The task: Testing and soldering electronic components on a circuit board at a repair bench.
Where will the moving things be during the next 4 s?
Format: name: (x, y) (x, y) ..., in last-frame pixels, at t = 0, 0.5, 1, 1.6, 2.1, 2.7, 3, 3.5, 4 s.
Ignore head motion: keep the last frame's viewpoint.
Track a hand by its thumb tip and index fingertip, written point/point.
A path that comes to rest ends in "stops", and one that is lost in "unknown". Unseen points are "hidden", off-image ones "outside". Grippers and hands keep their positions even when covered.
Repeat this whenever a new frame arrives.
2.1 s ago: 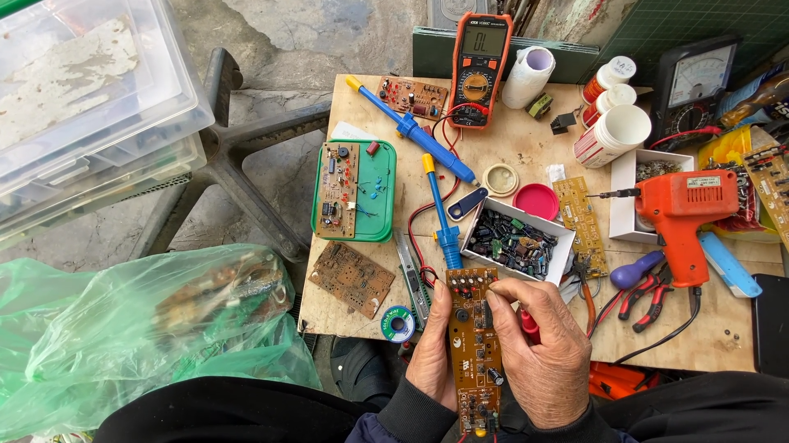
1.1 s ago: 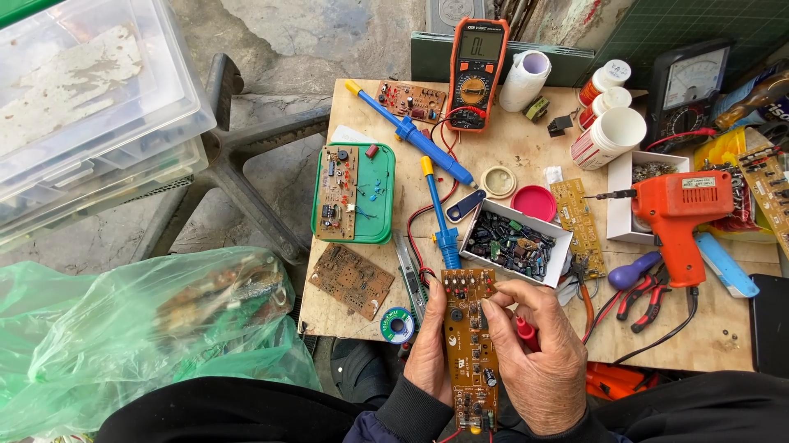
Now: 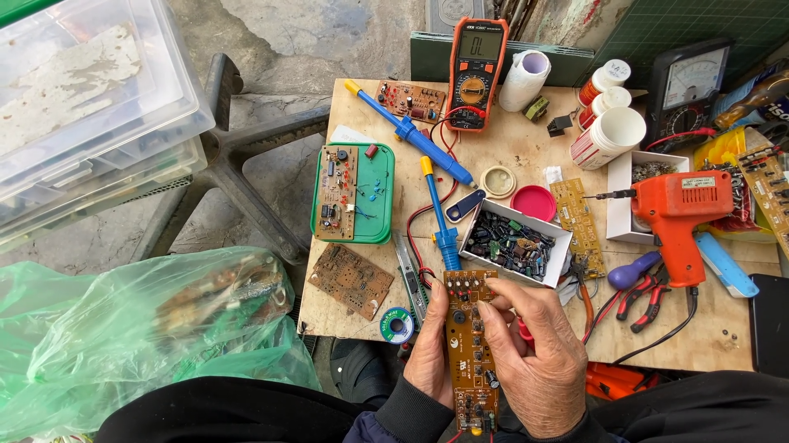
long brown and green circuit board: (472, 352) (471, 354) (473, 355) (474, 356) (475, 357) (472, 356) (472, 344) (482, 336) (478, 340)
left hand: (439, 284)/(487, 282) (432, 282)/(481, 280) (442, 282)/(479, 279) (444, 283)/(481, 280) (444, 283)/(478, 280) (441, 282)/(474, 280) (432, 281)/(469, 278) (442, 289)/(459, 283) (449, 293)/(453, 288)
right hand: (487, 306)/(492, 282) (469, 310)/(474, 288) (473, 304)/(472, 282) (474, 304)/(472, 286) (474, 307)/(472, 283) (474, 310)/(469, 285) (487, 318)/(481, 316) (494, 317)/(490, 327) (489, 320)/(486, 330)

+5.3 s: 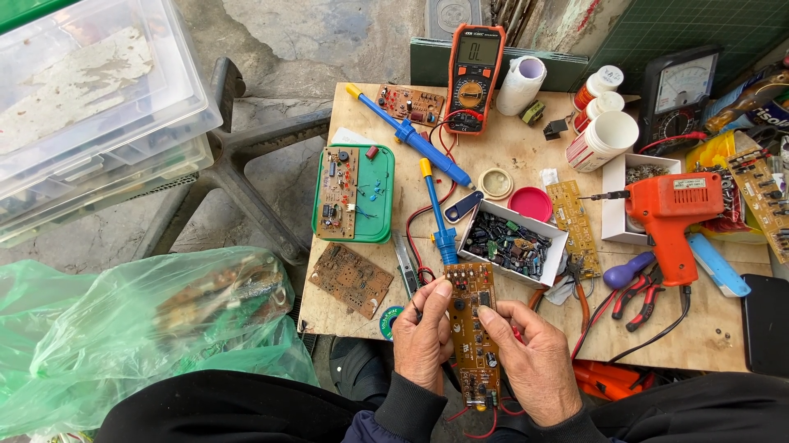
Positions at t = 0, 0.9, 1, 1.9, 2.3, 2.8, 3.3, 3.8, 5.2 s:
long brown and green circuit board: (473, 335) (474, 318) (475, 316) (473, 319) (472, 320) (473, 319) (473, 320) (472, 323) (474, 327)
left hand: (444, 288)/(450, 284) (465, 290)/(445, 288) (467, 290)/(451, 296) (461, 295)/(455, 297) (458, 298)/(454, 296) (464, 298)/(452, 291) (464, 297)/(455, 295) (460, 299)/(454, 297) (466, 302)/(445, 284)

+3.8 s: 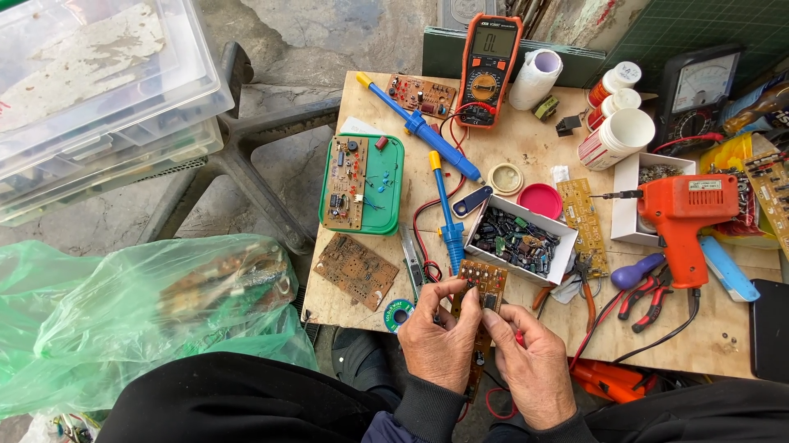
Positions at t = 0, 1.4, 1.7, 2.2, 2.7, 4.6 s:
long brown and green circuit board: (482, 320) (483, 324) (486, 318) (493, 296) (502, 302) (482, 296)
red multimeter probe: (519, 337) (529, 333) (535, 332) (526, 330) (550, 328) hidden
left hand: (470, 295)/(464, 293) (477, 299)/(456, 280) (479, 305)/(476, 299) (489, 317)/(485, 302) (444, 298)/(478, 291) (471, 306)/(472, 298)
right hand: (487, 317)/(485, 331) (496, 311)/(491, 319) (501, 311)/(499, 295) (480, 310)/(490, 284) (511, 306)/(527, 285) unknown

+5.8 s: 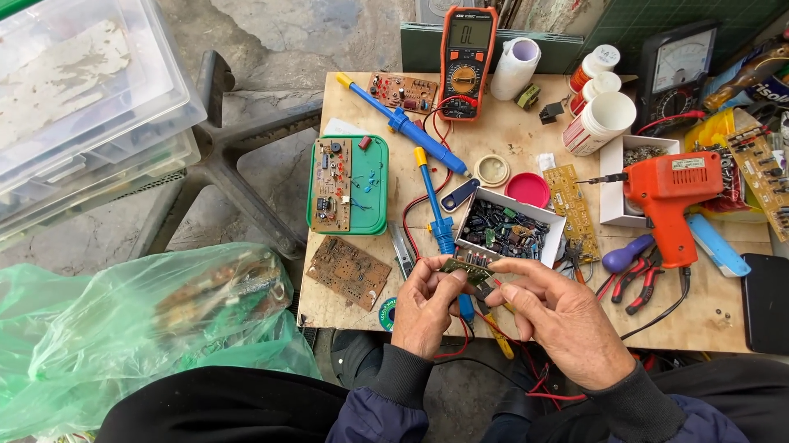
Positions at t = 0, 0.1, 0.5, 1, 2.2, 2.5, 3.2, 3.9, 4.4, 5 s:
red multimeter probe: (499, 288) (501, 286) (534, 313) (533, 313) (533, 315) stops
left hand: (459, 272)/(458, 262) (460, 270)/(458, 253) (473, 272)/(464, 240) (475, 271)/(463, 239) (480, 274)/(465, 242) stops

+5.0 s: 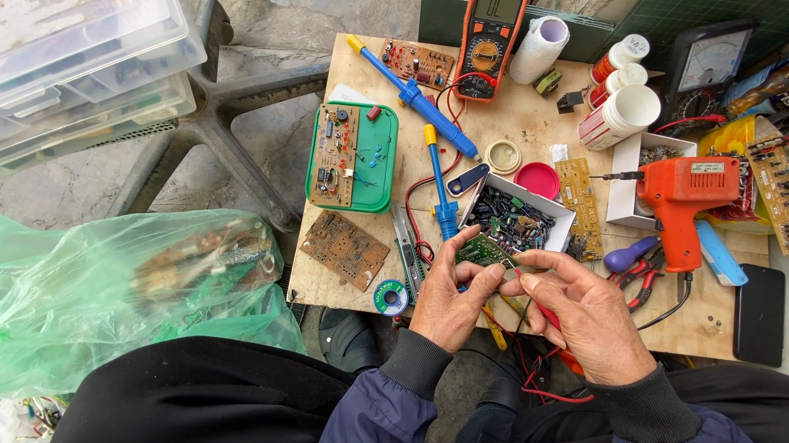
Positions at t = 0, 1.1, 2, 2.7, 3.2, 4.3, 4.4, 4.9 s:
long brown and green circuit board: (485, 255) (482, 261) (467, 257) (467, 256) (467, 256) (465, 263) (465, 265) (463, 275)
red multimeter probe: (549, 315) (543, 323) (536, 317) (538, 320) (537, 319) (513, 296) (509, 297) hidden
left hand: (499, 268)/(480, 227) (496, 279)/(478, 236) (487, 275)/(492, 264) (491, 277)/(498, 270) (492, 278)/(497, 271) (493, 287)/(493, 280) (491, 292)/(492, 285) (472, 302)/(473, 300)
right hand: (528, 277)/(514, 261) (524, 287)/(510, 270) (522, 283)/(514, 265) (523, 284)/(513, 266) (522, 285)/(514, 267) (513, 297)/(502, 277) (509, 302)/(499, 284) (493, 319)/(486, 296)

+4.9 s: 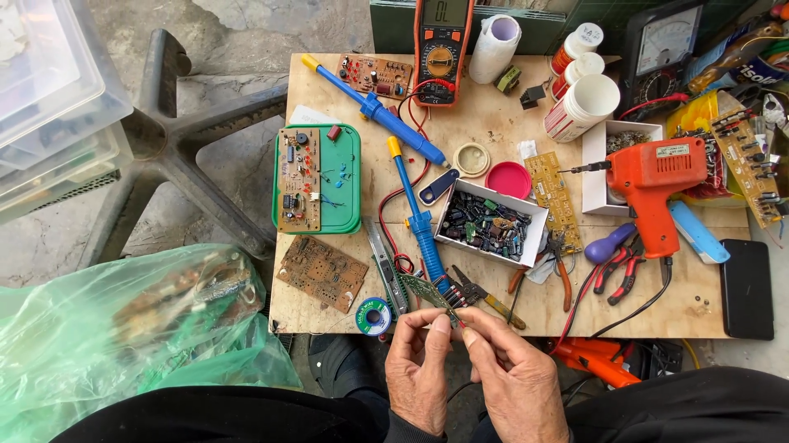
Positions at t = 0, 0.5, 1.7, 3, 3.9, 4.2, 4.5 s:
red multimeter probe: hidden hidden (476, 303) (480, 301) (504, 368) stops
black multimeter probe: hidden hidden (401, 358) (403, 358) (412, 346) (422, 342) (428, 339)
left hand: (443, 322)/(446, 319) (441, 321)/(426, 302) (430, 324)/(419, 308) (434, 323)/(425, 307) (446, 315)/(436, 306) (453, 310)/(446, 305) (459, 310)/(449, 307)
right hand: (467, 337)/(460, 312) (462, 330)/(443, 305) (448, 299)/(441, 310) (451, 296)/(444, 313) (491, 324)/(471, 299) (495, 325)/(482, 297) (484, 326)/(473, 314)

